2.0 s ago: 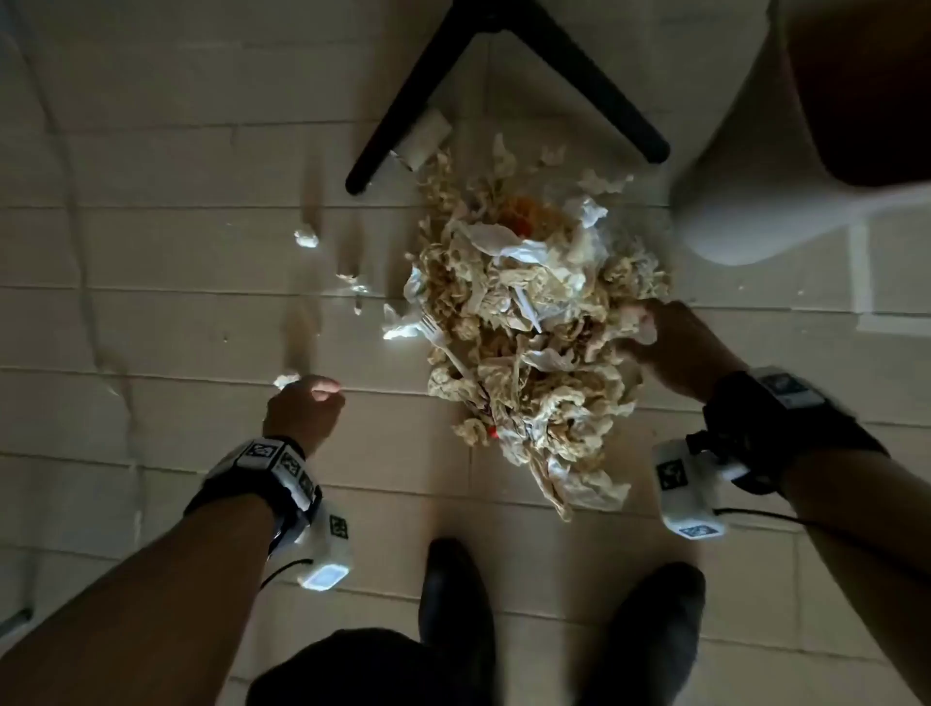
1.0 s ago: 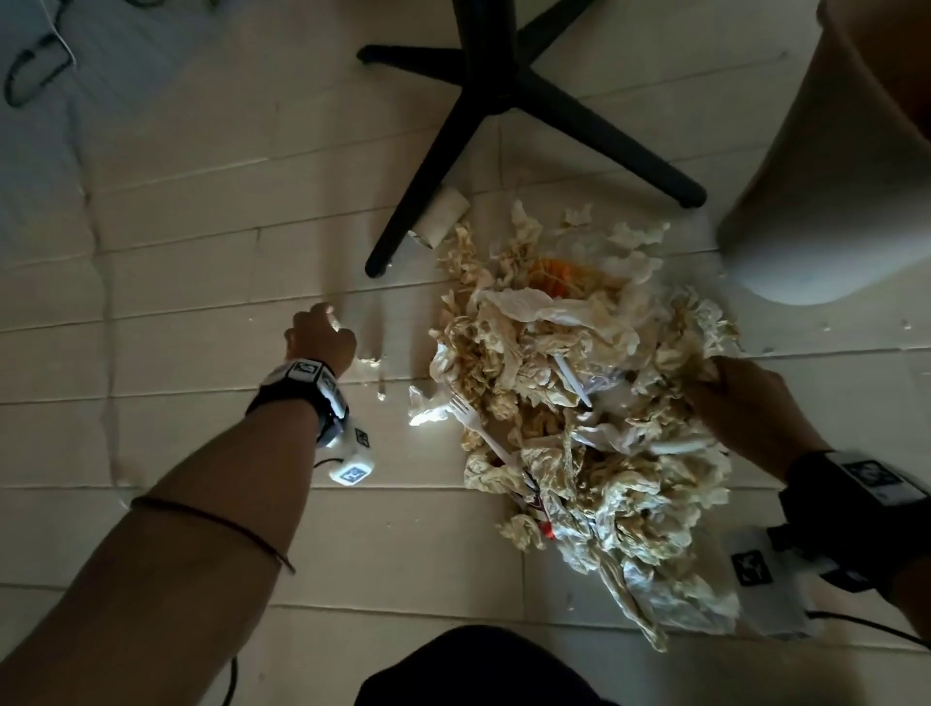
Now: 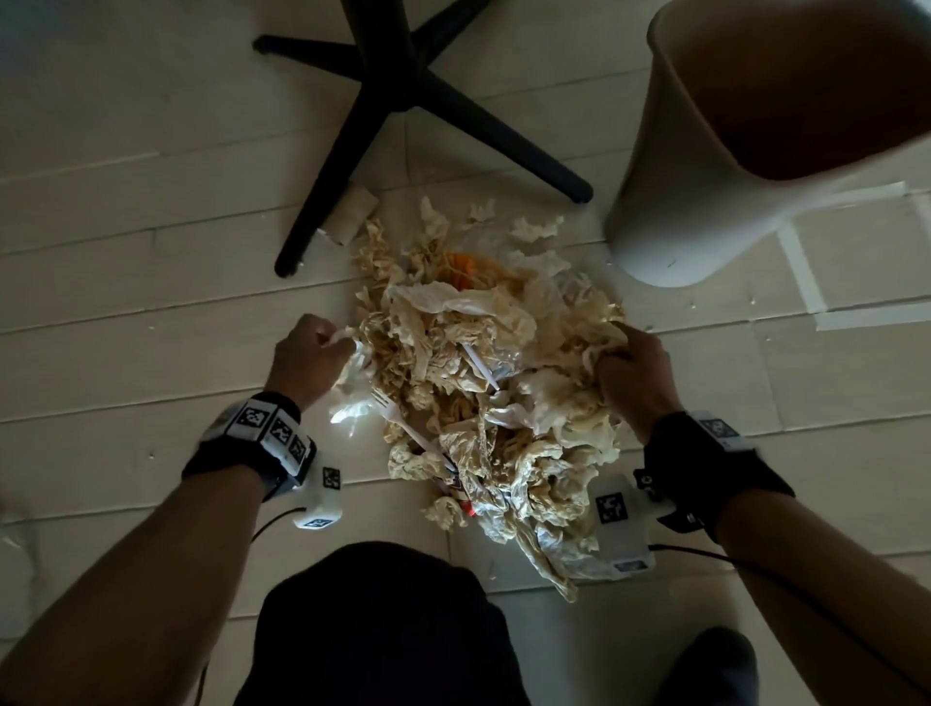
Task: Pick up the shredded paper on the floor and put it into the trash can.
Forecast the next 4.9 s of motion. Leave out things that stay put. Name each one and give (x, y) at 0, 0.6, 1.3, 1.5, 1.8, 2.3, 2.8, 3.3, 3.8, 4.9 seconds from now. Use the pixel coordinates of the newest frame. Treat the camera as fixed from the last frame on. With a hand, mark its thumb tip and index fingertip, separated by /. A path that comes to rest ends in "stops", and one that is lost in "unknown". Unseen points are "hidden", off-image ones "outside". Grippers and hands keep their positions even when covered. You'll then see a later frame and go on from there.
bunch of shredded paper: (585, 349) (576, 290) (614, 282) (600, 293) (589, 305) (739, 184) (817, 2) hidden hidden hidden
bunch of shredded paper: hidden hidden hidden hidden hidden hidden hidden hidden (532, 301) (626, 222)
left hand: (353, 340)/(339, 337) (577, 270)/(576, 272) (639, 398)/(545, 247) (623, 371)/(569, 329) (581, 303)/(580, 302) (602, 292)/(580, 273) (568, 341)/(566, 334) (496, 355)/(478, 298) (467, 383)/(459, 348) (500, 363)/(494, 350)
right hand: (599, 362)/(581, 340) (591, 237)/(550, 280) (630, 242)/(620, 221) (616, 267)/(598, 248) (584, 274)/(562, 281) (732, 165)/(699, 165) outside (705, 101)/(732, 73) (526, 319)/(522, 278) (606, 244)/(600, 213)

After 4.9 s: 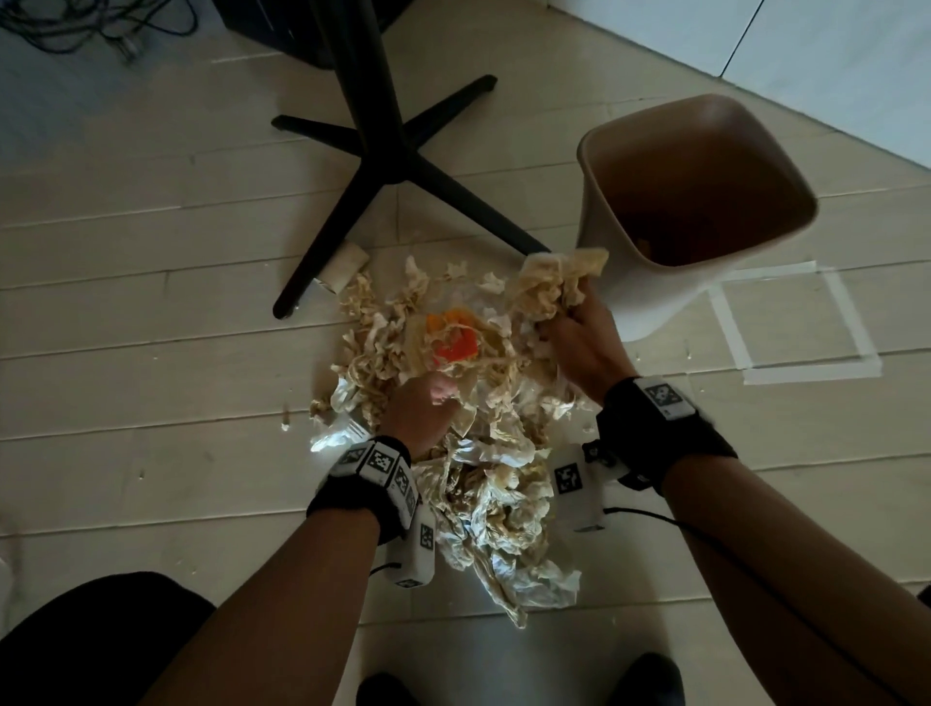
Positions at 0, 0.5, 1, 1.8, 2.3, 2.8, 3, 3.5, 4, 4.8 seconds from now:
bunch of shredded paper: (556, 291) (644, 147) (719, 138) hidden hidden hidden hidden hidden hidden hidden
bunch of shredded paper: hidden hidden hidden (452, 383) (460, 358) (514, 342) (526, 320) (531, 315) (554, 315) (700, 141)
left hand: (461, 401)/(458, 390) (504, 471)/(493, 399) (512, 473)/(498, 405) (476, 463)/(489, 436) (483, 417)/(481, 399) (514, 353)/(521, 330) (530, 339)/(527, 287) (533, 348)/(526, 331) (562, 345)/(546, 314) (542, 364)/(546, 353)
right hand: (540, 307)/(536, 283) (631, 142)/(623, 136) (691, 149)/(734, 92) (608, 205)/(587, 197) (516, 320)/(521, 283) (500, 391)/(484, 325) (522, 326)/(509, 320) (526, 307)/(515, 304) (556, 333)/(537, 324) (695, 127)/(703, 102)

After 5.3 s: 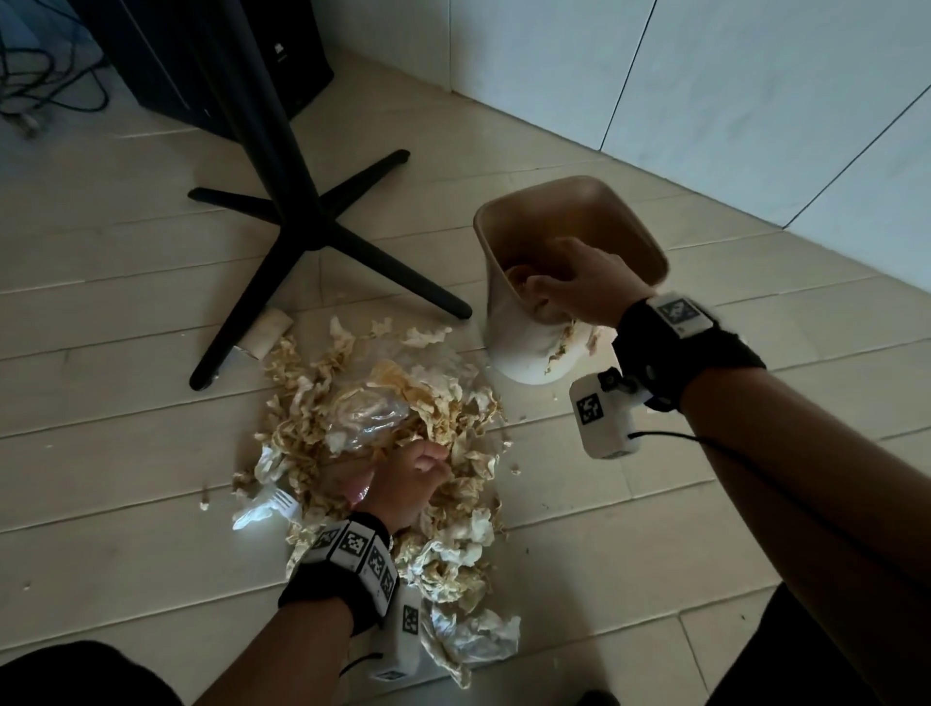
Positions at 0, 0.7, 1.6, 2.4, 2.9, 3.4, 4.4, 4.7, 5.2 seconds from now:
bunch of shredded paper: (400, 400) (400, 400) (400, 400) (416, 411) (409, 410) (435, 379) (539, 242) (565, 259) (543, 279)
bunch of shredded paper: hidden hidden hidden hidden hidden hidden (424, 574) (424, 568) (408, 532)
left hand: (449, 464)/(449, 451) (445, 468)/(446, 456) (425, 454)/(432, 450) (410, 453)/(435, 426) (421, 414)/(424, 404) (436, 402)/(438, 359) (401, 569)/(426, 510) (405, 564)/(414, 518) (389, 523)/(411, 484)
right hand: (531, 279)/(550, 239) (580, 320)/(561, 306) (553, 261)/(545, 253) (507, 299)/(498, 280) (392, 428)/(400, 334) (419, 395)/(421, 367) (524, 197)/(549, 198) (565, 255)/(575, 209) (549, 274)/(569, 242)

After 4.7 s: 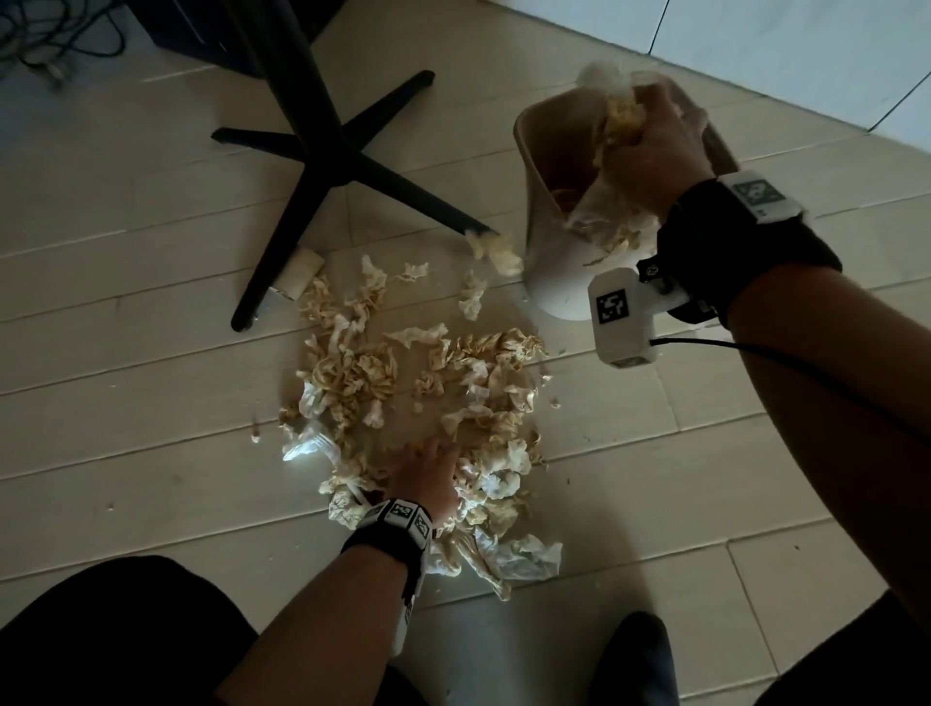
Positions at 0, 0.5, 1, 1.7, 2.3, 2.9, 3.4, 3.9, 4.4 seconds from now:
bunch of shredded paper: (614, 160) (588, 186) hidden hidden hidden hidden hidden hidden hidden
bunch of shredded paper: (465, 495) (449, 460) (443, 365) (465, 350) (459, 359) (500, 369) (493, 360) (509, 313) (655, 10)
left hand: (447, 491)/(454, 449) (430, 451)/(450, 416) (423, 370)/(444, 350) (474, 355)/(446, 305) (468, 384)/(434, 322) (473, 363)/(476, 350) (471, 347)/(467, 333) (468, 339)/(468, 312) (453, 351)/(458, 345)
right hand: (616, 152)/(627, 96) (597, 177)/(618, 141) (437, 291)/(445, 273) (443, 329)/(433, 332) (460, 322)/(453, 318) (496, 329)/(484, 348) (479, 331)/(477, 329) (487, 299)/(491, 290) (631, 11)/outside

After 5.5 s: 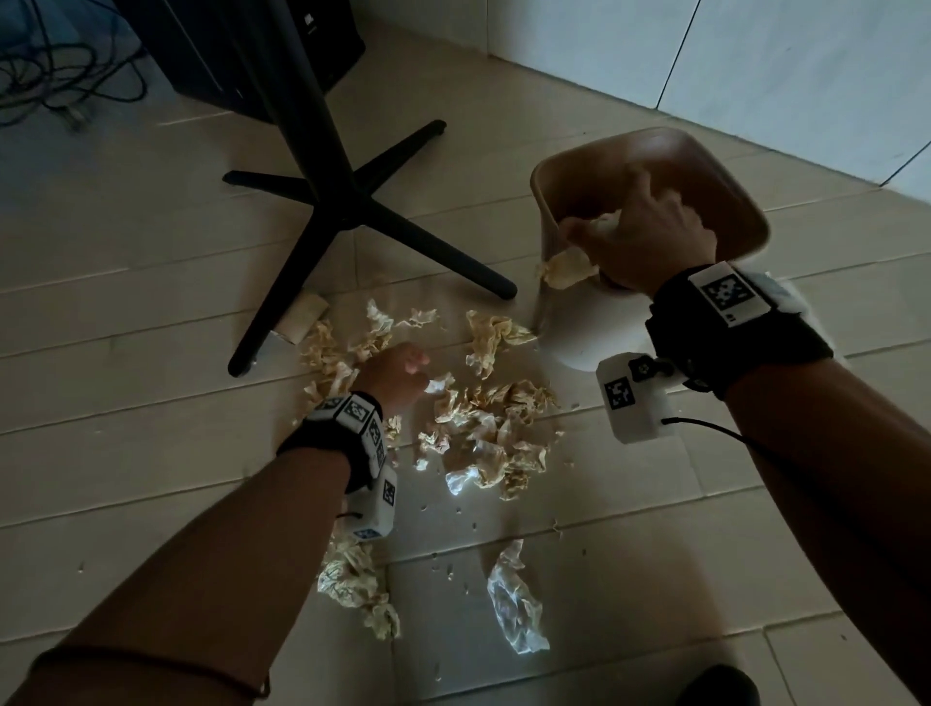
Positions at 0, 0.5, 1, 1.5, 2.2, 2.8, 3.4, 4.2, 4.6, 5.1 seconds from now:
bunch of shredded paper: (585, 247) (615, 251) stops
bunch of shredded paper: (490, 425) (490, 425) (490, 425) (478, 403) (490, 437) (501, 454) (511, 462) (544, 506) (568, 507) (580, 523)
crumpled clear plastic wrapper: (516, 600) (516, 600) (516, 600) (516, 600) (516, 600) (516, 600) (516, 600) (518, 616) (516, 542) (538, 525)
left hand: (421, 376)/(427, 362) (400, 337)/(400, 316) (412, 343)/(395, 295) (452, 352)/(451, 339) (470, 421)/(479, 403) (493, 461)/(495, 442) (515, 442)/(511, 421) (526, 608)/(527, 545) (507, 539)/(520, 514) (527, 508)/(526, 504)
right hand: (568, 225)/(632, 175) (471, 317)/(458, 296) (472, 394)/(473, 341) (491, 402)/(487, 368) (485, 456)/(484, 383) (501, 494)/(504, 463) (498, 434)/(492, 436) (522, 527)/(539, 474) (568, 514)/(566, 476) (565, 521)/(560, 520)

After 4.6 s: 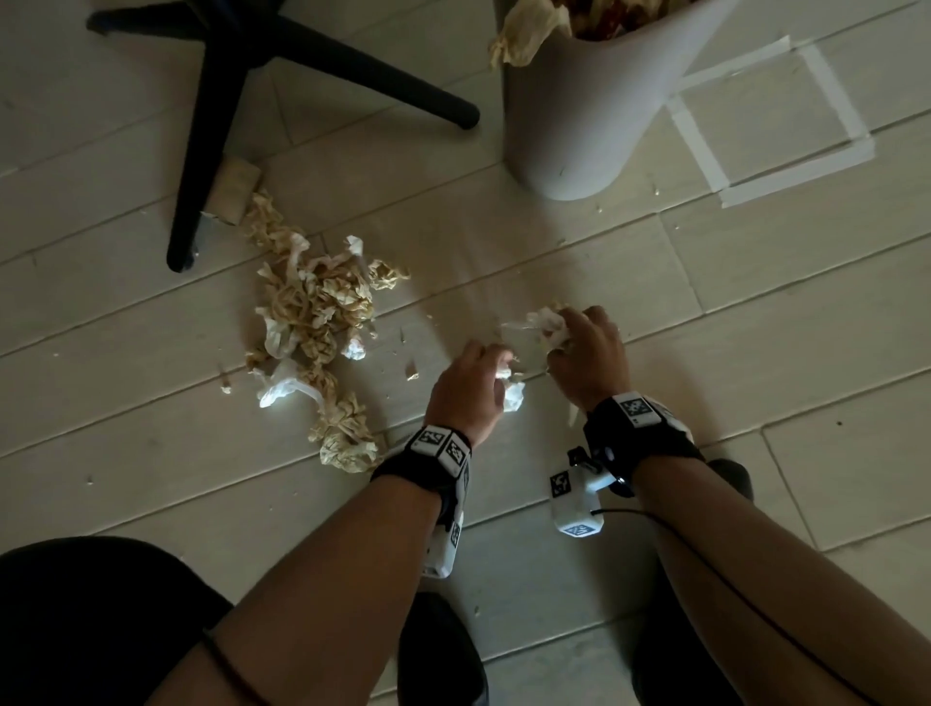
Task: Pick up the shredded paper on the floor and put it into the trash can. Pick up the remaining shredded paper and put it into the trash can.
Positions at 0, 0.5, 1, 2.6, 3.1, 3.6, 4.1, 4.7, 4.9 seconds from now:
bunch of shredded paper: (553, 332) (563, 347) (573, 308) hidden hidden hidden hidden hidden hidden
bunch of shredded paper: (313, 303) (313, 303) (313, 303) (313, 303) (313, 303) (313, 303) (314, 290) (350, 291) (364, 311)
crumpled clear plastic wrapper: (511, 390) (531, 371) (564, 313) hidden hidden hidden hidden hidden hidden
cardboard tube: (233, 191) (233, 191) (233, 191) (233, 191) (233, 191) (237, 175) (269, 194) hidden hidden
left hand: (499, 387)/(510, 361) (516, 354)/(515, 351) (570, 298)/(572, 278) (379, 317)/(385, 287) (307, 282)/(310, 257) (268, 215)/(239, 179) (291, 208)/(254, 188) (369, 334)/(347, 244) (377, 326)/(368, 275)
right hand: (559, 353)/(555, 316) (557, 361)/(553, 362) (554, 277)/(538, 296) outside unknown

